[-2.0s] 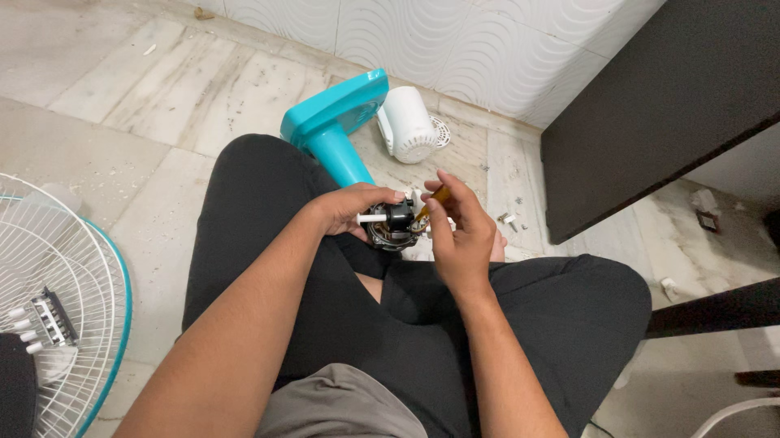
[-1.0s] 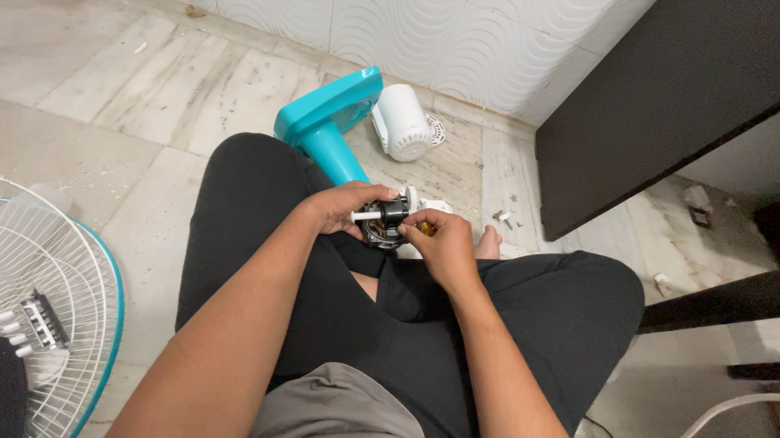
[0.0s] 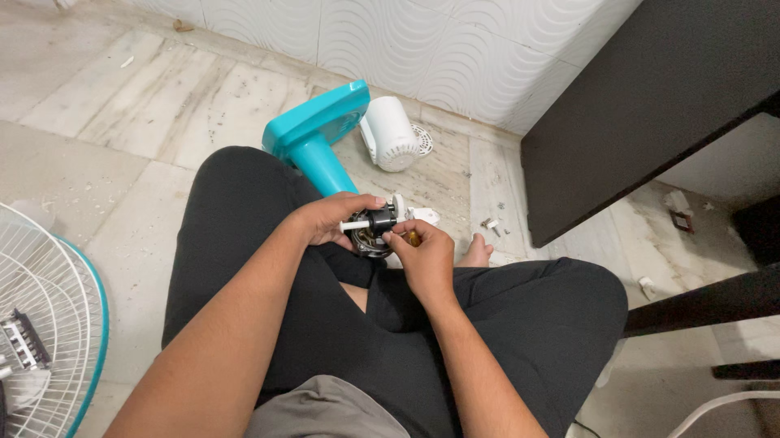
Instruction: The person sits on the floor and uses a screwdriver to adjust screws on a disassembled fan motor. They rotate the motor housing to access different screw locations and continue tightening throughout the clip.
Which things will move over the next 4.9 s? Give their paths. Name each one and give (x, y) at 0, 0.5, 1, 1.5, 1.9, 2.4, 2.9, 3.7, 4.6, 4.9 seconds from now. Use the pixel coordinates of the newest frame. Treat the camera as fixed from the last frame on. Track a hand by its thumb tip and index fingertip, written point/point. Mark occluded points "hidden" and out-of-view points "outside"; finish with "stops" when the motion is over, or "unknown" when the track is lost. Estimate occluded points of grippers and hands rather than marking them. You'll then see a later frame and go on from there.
right hand: (388, 235)/(395, 234) (387, 235)/(393, 231) (392, 232)/(398, 232) (387, 235)/(394, 232) (392, 229)/(395, 226) (390, 230)/(398, 228) (390, 232)/(394, 227) (391, 226)/(393, 219) stops

